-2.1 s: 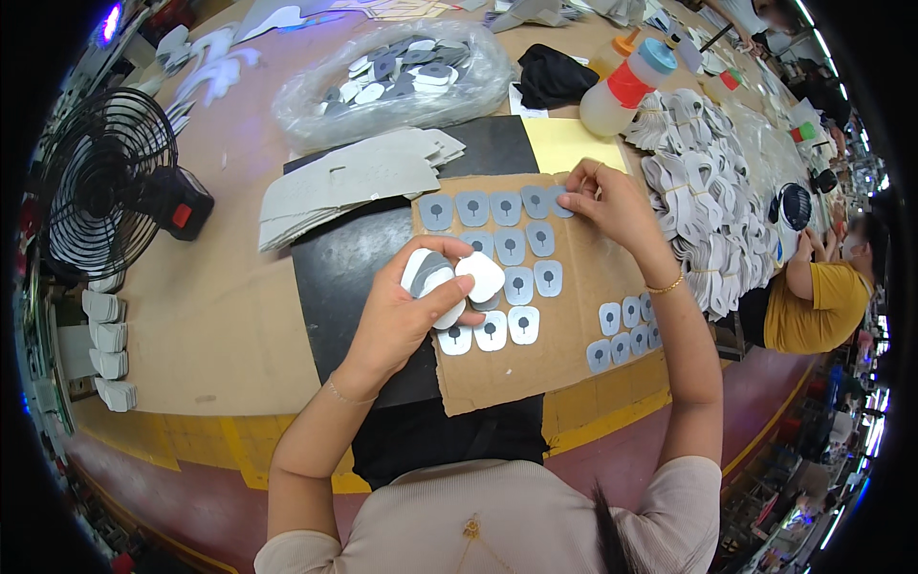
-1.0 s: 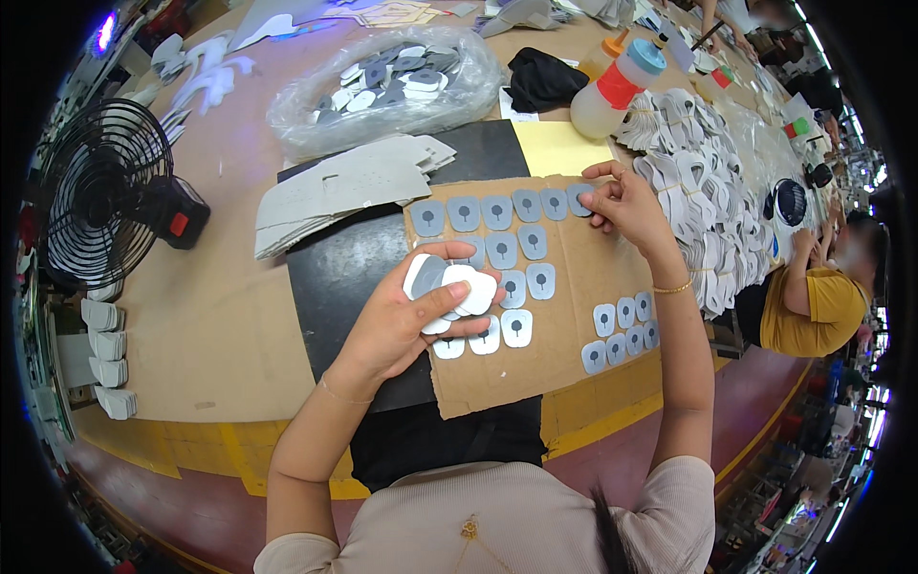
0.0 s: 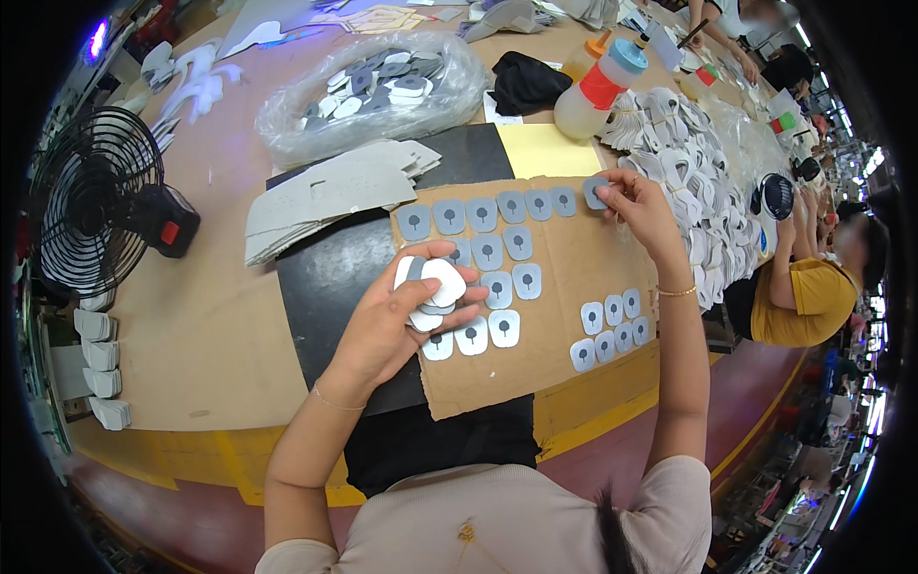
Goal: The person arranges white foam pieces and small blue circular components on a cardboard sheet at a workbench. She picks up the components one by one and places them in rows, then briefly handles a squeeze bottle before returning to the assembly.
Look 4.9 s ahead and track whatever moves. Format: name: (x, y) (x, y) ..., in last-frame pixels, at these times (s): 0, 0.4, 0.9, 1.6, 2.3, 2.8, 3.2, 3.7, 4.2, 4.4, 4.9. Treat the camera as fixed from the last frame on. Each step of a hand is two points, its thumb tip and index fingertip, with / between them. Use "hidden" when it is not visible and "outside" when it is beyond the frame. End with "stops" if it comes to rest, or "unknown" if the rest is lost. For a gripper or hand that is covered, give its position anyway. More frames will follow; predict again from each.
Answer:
grey patch with tree logo: (443, 281) (460, 286) (469, 290) (598, 221) (603, 198) stops
grey patch with tree logo: hidden hidden hidden (467, 311) (466, 301) (524, 277) (628, 192) (620, 196) stops
grey patch with tree logo: hidden hidden hidden hidden hidden hidden hidden (456, 290) (461, 293) (466, 303) (471, 313)
left hand: (440, 275)/(450, 250) (447, 286)/(454, 255) (454, 284)/(456, 265) (455, 292)/(458, 278) (456, 293)/(458, 271) (450, 296)/(457, 277) (423, 282)/(443, 246) (438, 279)/(451, 245) (448, 280)/(450, 249) (452, 287)/(450, 263) (463, 298)/(465, 282)
right hand: (595, 191)/(596, 181) (582, 197)/(588, 181) (583, 201)/(577, 194) (592, 218)/(591, 204) (607, 197)/(613, 187) (543, 271)/(532, 256) (635, 189)/(637, 185) (627, 194)/(632, 184) (625, 199)/(623, 190) (552, 247)/(541, 228) (499, 318)/(494, 291)

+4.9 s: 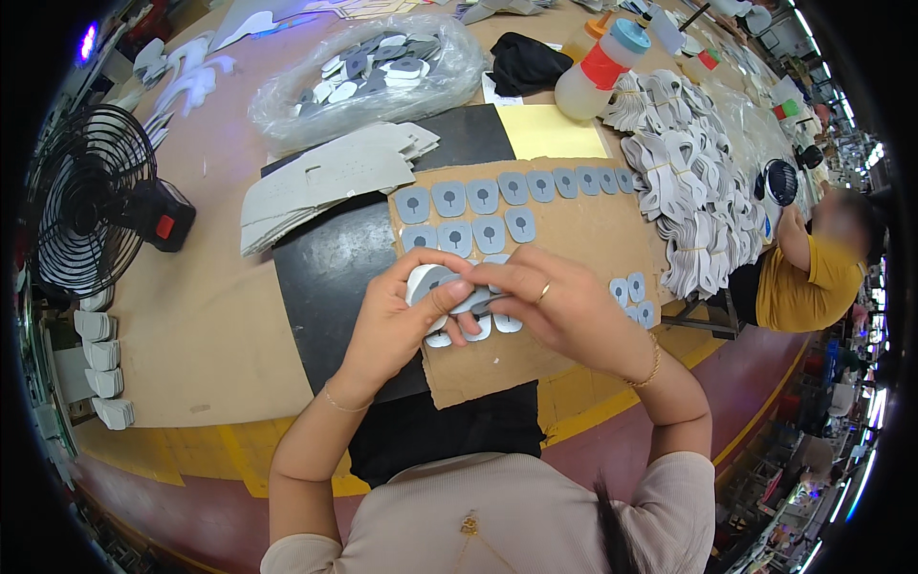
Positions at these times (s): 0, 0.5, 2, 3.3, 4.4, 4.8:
grey patch with tree logo: (476, 297) (557, 223) stops
grey patch with tree logo: hidden (459, 273) (586, 216) (578, 217) stops
grey patch with tree logo: hidden hidden (435, 267) (615, 210) hidden hidden
grey patch with tree logo: hidden hidden hidden hidden (473, 303) (608, 208)
left hand: (468, 282)/(469, 266) (448, 263)/(455, 250) (428, 251)/(442, 224) (439, 262)/(445, 249) (466, 296)/(457, 270) (429, 268)/(453, 245)
right hand: (505, 303)/(499, 274) (567, 212)/(571, 209) (592, 212)/(588, 199) (600, 220)/(598, 198) (559, 261)/(554, 236) (619, 214)/(619, 207)

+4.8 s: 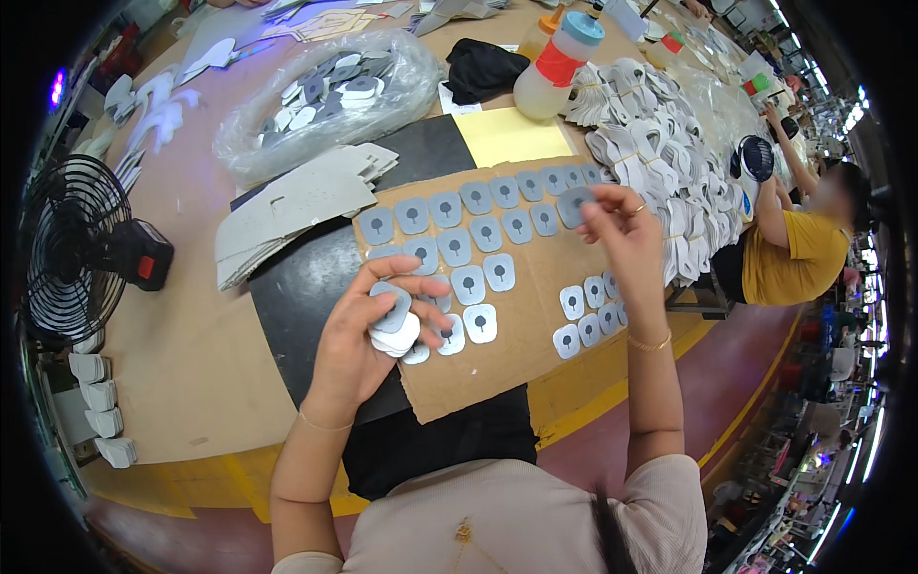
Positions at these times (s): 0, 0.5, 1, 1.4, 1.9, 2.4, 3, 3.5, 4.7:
stack of grey-and-white patches: (393, 320) (413, 317) (415, 321) (425, 333) (420, 313) (413, 307) (414, 308) (414, 307) (374, 333)
grey patch with tree logo: (389, 304) (421, 294) (431, 295) (463, 309) (641, 210) (617, 200) (607, 204) stops
grey patch with tree logo: hidden hidden hidden hidden (432, 304) (423, 299) (423, 299) (422, 298) (548, 262)
left hand: (394, 289)/(417, 262) (424, 298)/(425, 261) (436, 301)/(446, 290) (457, 331)/(465, 321) (445, 319)/(438, 278) (436, 315)/(430, 278) (436, 315)/(431, 277) (436, 313)/(429, 276) (372, 319)/(366, 249)
right hand: (585, 212)/(585, 204) (597, 204)/(599, 199) (583, 213)/(588, 203) (477, 312)/(479, 291) (644, 204)/(647, 184) (614, 205)/(625, 180) (608, 197)/(620, 176) (606, 198)/(611, 181) (556, 260)/(546, 248)

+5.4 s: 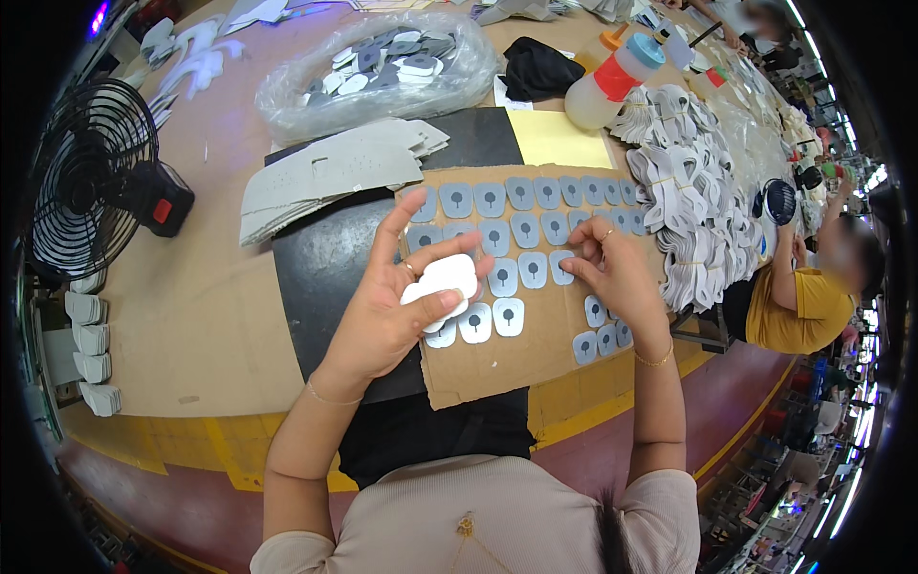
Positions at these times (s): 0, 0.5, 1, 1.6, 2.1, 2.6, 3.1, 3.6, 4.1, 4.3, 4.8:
stack of grey-and-white patches: (436, 291) (447, 307) (442, 311) (442, 313) (430, 332) (424, 338) (431, 349) hidden hidden hidden hidden
grey patch with tree logo: (450, 277) (543, 292) (589, 263) stops
grey patch with tree logo: hidden (457, 304) (474, 293) (479, 291) (509, 333) (615, 256) stops
grey patch with tree logo: hidden hidden hidden hidden hidden hidden hidden (430, 342) (425, 365) (419, 373) (641, 257)
left hand: (465, 295)/(426, 198) (483, 319)/(467, 233) (480, 300)/(464, 231) (479, 302)/(474, 258) (486, 338)/(478, 300) (459, 321)/(463, 272) (458, 305)/(466, 261) (402, 270)/(465, 236) (428, 262)/(487, 263) (426, 262)/(488, 262) (370, 246)/(461, 243)
right hand: (568, 264)/(577, 242) (557, 292)/(552, 278) (592, 259)/(601, 248) (590, 262)/(595, 249) (532, 319)/(526, 307) (618, 251)/(622, 243) (613, 255)/(626, 238) (458, 368)/(444, 362) (457, 380)/(445, 362) (448, 375)/(427, 362) (636, 257)/(640, 239)

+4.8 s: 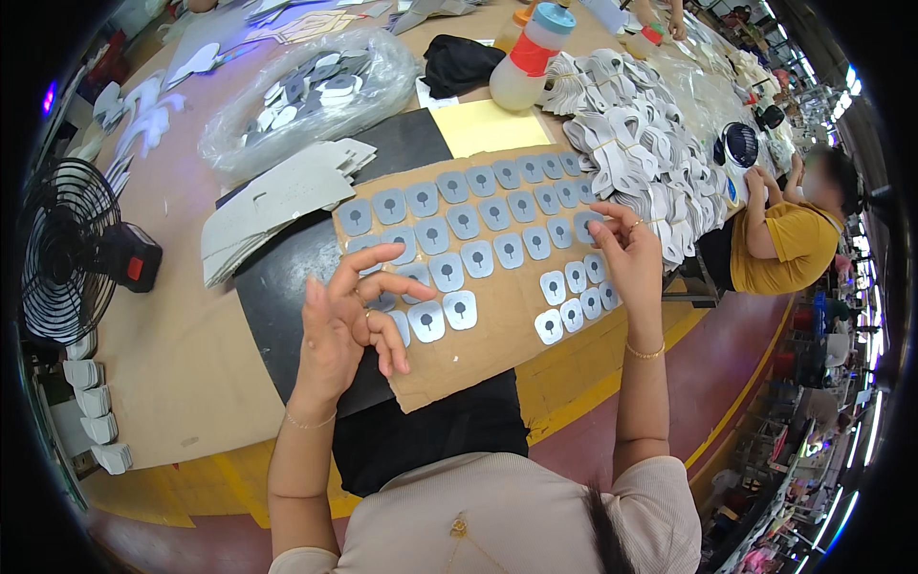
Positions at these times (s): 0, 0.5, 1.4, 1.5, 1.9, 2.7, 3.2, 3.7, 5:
stack of grey-and-white patches: hidden hidden hidden hidden (251, 88) (302, 123) (394, 240) (344, 272) (397, 285)
grey patch with tree logo: hidden hidden hidden hidden hidden hidden (454, 169) (610, 216) (591, 226)
left hand: (298, 269)/(395, 249) (193, 283)/(275, 248) (300, 109)/(310, 78) (298, 108)/(305, 79) (263, 94)/(255, 86) (292, 105)/(288, 97) (393, 216)/(380, 211) (333, 260)/(354, 228) (410, 282)/(405, 253)
right hand: (587, 227)/(589, 209) (581, 227)/(584, 211) (596, 236)/(600, 228) (595, 235)/(599, 227) (592, 237)/(595, 229) (470, 204)/(471, 174) (462, 185)/(474, 171) (615, 216)/(615, 211) (466, 296)/(441, 287)

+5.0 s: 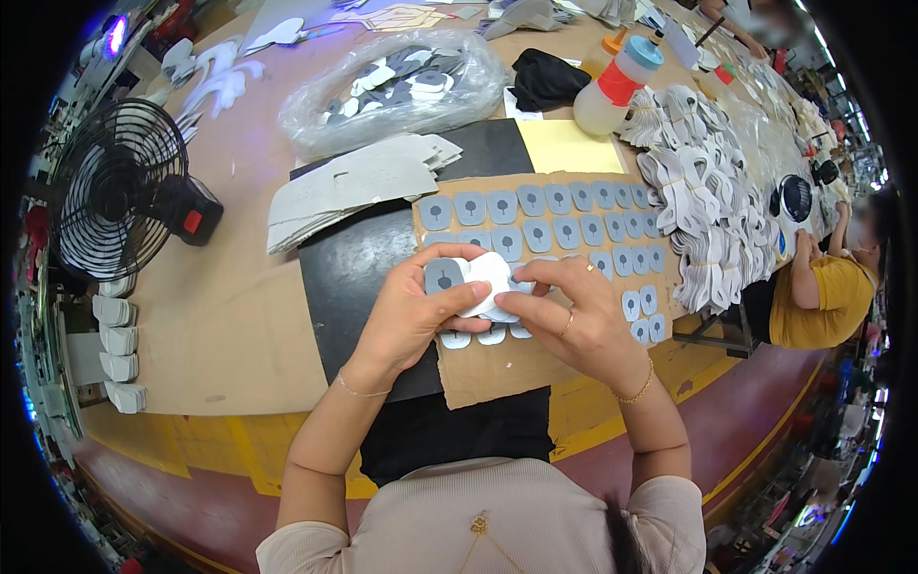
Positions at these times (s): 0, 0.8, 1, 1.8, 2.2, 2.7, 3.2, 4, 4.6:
stack of grey-and-white patches: (470, 284) (465, 304) (452, 298) (431, 297) (456, 323) (457, 338) (458, 323) (459, 362) (407, 310)
grey patch with tree logo: (492, 276) (569, 282) (585, 291) (553, 311) (550, 311) (546, 311) stops
grey patch with tree logo: hidden hidden hidden (446, 289) (464, 315) (507, 331) (581, 311) (565, 305) (565, 305)
grey patch with tree logo: hidden hidden hidden hidden hidden (472, 329) (465, 314) (480, 356) (519, 367)
left hand: (485, 283)/(482, 255) (474, 303)/(483, 263) (462, 294)/(466, 259) (438, 300)/(440, 269) (465, 323)/(466, 291) (478, 343)/(479, 307) (470, 328)/(469, 291) (482, 383)/(492, 311) (420, 320)/(415, 268)
right hand: (534, 306)/(516, 293) (570, 298)/(574, 279) (587, 292)/(592, 267) (558, 306)/(565, 295) (540, 320)/(536, 301) (531, 335)/(533, 322) (585, 310)/(587, 272) (510, 374)/(499, 368) (526, 367)/(519, 345)

